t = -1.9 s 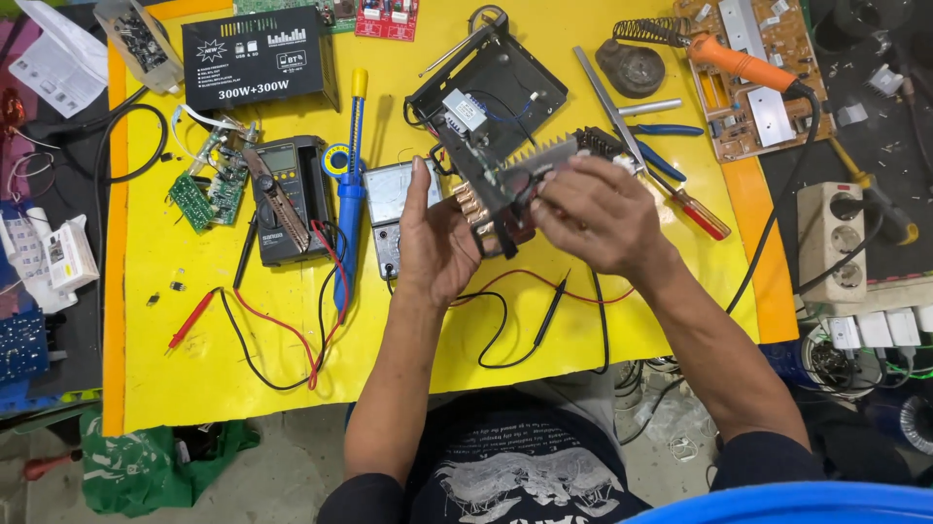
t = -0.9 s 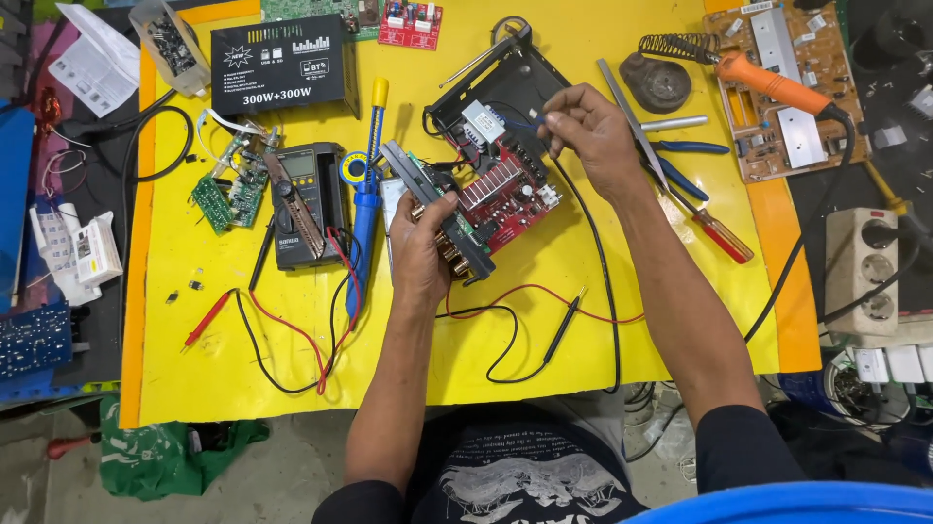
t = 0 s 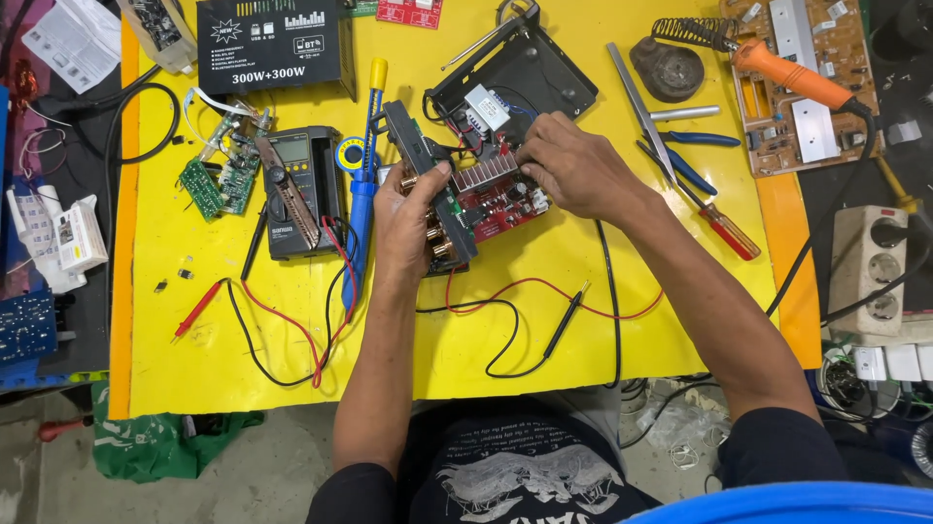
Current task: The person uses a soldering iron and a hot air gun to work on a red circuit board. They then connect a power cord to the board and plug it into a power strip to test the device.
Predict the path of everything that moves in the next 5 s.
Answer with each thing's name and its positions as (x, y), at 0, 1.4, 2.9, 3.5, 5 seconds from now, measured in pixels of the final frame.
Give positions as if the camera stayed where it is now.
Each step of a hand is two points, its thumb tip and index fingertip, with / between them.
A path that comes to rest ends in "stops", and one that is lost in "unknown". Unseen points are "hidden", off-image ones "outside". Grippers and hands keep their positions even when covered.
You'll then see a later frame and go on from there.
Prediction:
red amplifier circuit board with black panel: (469, 192) (470, 192) (465, 192) (465, 188) (489, 206)
black power cord with plug: (609, 284) (609, 284) (609, 284) (609, 284) (599, 235)
blue transformer wire with connector: (522, 114) (521, 107) (520, 110) (513, 105) (535, 129)
left hand: (451, 165)/(426, 151) (450, 169)/(426, 147) (439, 170)/(414, 157) (421, 177)/(414, 161) (457, 192)/(443, 182)
right hand: (521, 165)/(526, 164) (514, 160)/(528, 161) (510, 161)/(519, 159) (520, 160)/(518, 158) (596, 217)/(600, 207)

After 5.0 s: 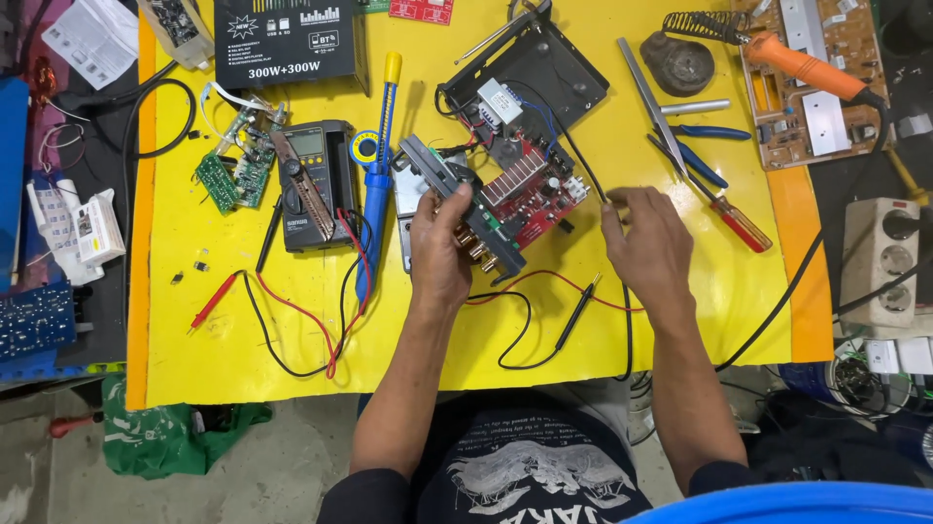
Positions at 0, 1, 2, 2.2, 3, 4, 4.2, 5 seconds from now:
red amplifier circuit board with black panel: (500, 199) (504, 208) (512, 218) stops
black power cord with plug: (612, 226) (655, 302) (740, 252) (717, 262) (771, 224) (661, 251) (665, 244) (681, 245)
beige three-socket power strip: (882, 261) (882, 261) (882, 261) (882, 261) (882, 261) (896, 266) outside (884, 240)
left hand: (472, 182)/(456, 174) (502, 214)/(433, 200) (505, 229)/(423, 192) (606, 236)/(639, 193) (623, 319)/(669, 313) (595, 298)/(606, 279) (589, 290)/(603, 276) (601, 289)/(618, 270)
right hand: (607, 209)/(611, 200) (712, 418)/(684, 417) (825, 351)/(831, 329) (772, 363)/(779, 338) (823, 314)/(805, 299) (874, 304)/outside (918, 339)/outside (894, 297)/outside

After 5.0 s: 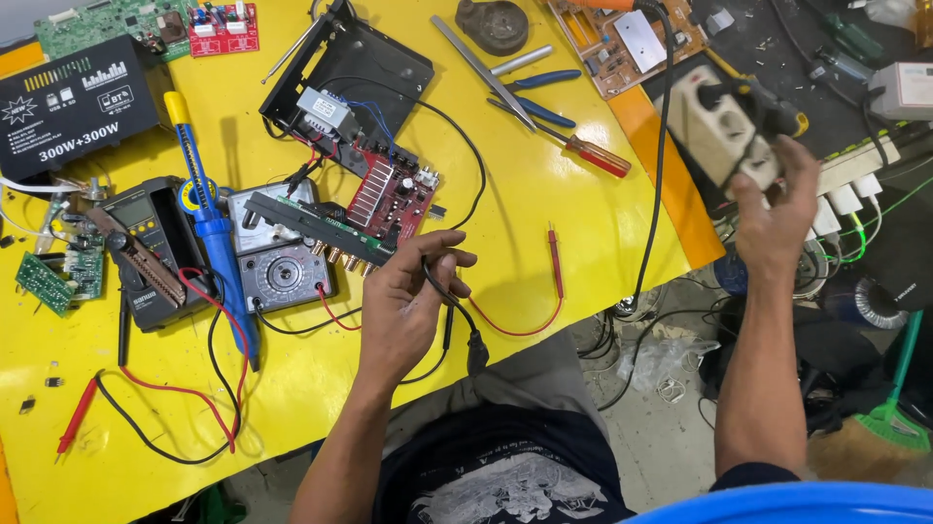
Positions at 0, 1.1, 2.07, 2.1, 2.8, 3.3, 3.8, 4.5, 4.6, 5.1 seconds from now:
red amplifier circuit board with black panel: (363, 213) (363, 213) (363, 213) (363, 213) (361, 214) (388, 200) (387, 198) (392, 205) (389, 208) (415, 220)
black power cord with plug: (481, 189) (534, 115) (527, 121) (524, 122) (535, 112) (540, 113) (538, 114) (537, 113) (539, 113) (527, 114)
beige three-socket power strip: (723, 131) (606, 101) stops
left hand: (449, 261)/(461, 237) (560, 129)/(535, 68) (479, 275)/(470, 239) (457, 280)/(447, 251) (260, 216)/(250, 173) (295, 204)/(274, 178) (294, 202)/(274, 174) (307, 221)/(287, 195) (307, 227)/(294, 204) (397, 147)/(390, 95)
right hand: (742, 179)/(777, 141) (707, 167)/(696, 158) (634, 112)/(638, 97) (634, 108)/(638, 96) (641, 107)/(650, 114) (644, 102)/(663, 106) (646, 99)/(669, 105) (646, 95)/(675, 91) (651, 100)/(672, 96) (654, 94)/(661, 91)

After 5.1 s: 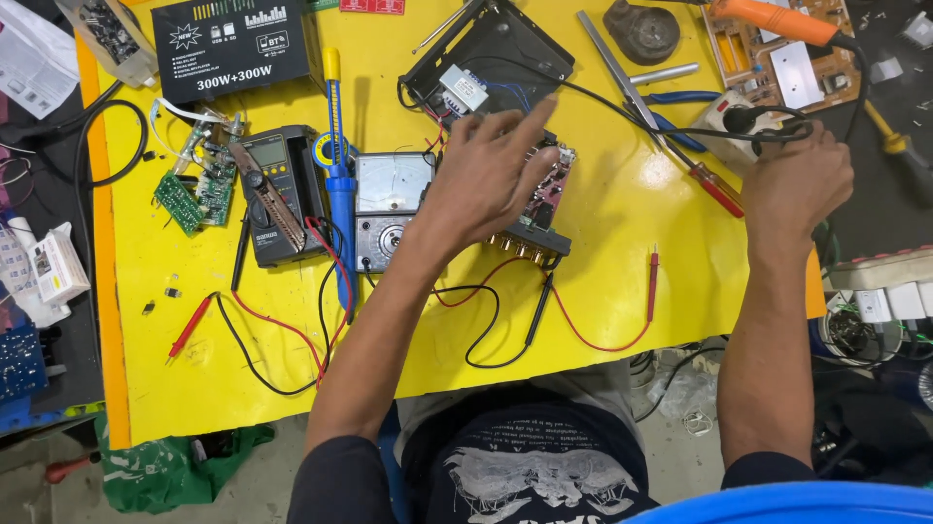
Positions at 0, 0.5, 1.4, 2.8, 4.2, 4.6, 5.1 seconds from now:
left hand: (557, 152)/(554, 96) (584, 149)/(574, 113) (540, 176)/(579, 117) (529, 171)/(540, 100) (528, 159)/(540, 99) stops
right hand: (797, 137)/(803, 135) (784, 138)/(808, 126) (768, 142)/(808, 128) (786, 138)/(808, 129) (787, 137)/(796, 131) (792, 137)/(800, 132) (783, 137)/(796, 131)

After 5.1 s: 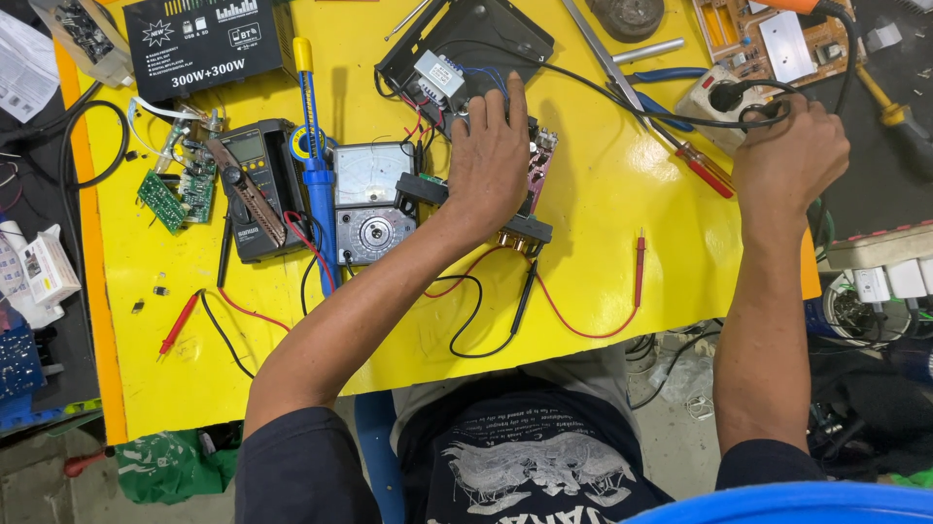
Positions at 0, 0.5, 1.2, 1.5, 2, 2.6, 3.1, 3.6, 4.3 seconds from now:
right hand: (772, 113)/(786, 106) (780, 110)/(785, 108) (765, 107)/(792, 101) (766, 109)/(791, 102) (772, 108)/(794, 95) (772, 109)/(795, 99) (779, 107)/(798, 93) (767, 107)/(797, 96) (759, 102)/(771, 122)

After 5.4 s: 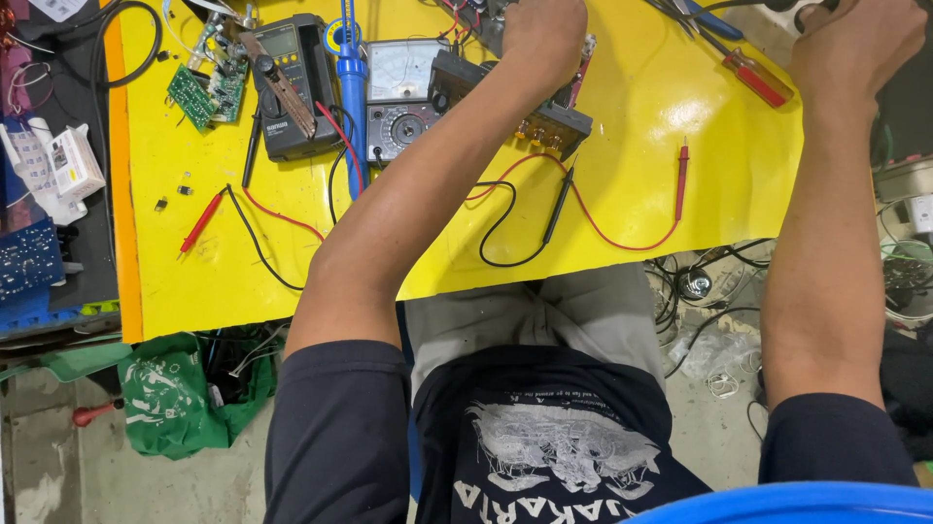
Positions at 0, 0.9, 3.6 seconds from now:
black power cord with plug: (722, 6) (725, 13) (663, 146)
left hand: (548, 43)/(564, 42) (552, 40)/(565, 40) (442, 213)/(410, 174)
right hand: (824, 15)/(828, 37) (844, 25)/(875, 27) (640, 373)/(641, 362)

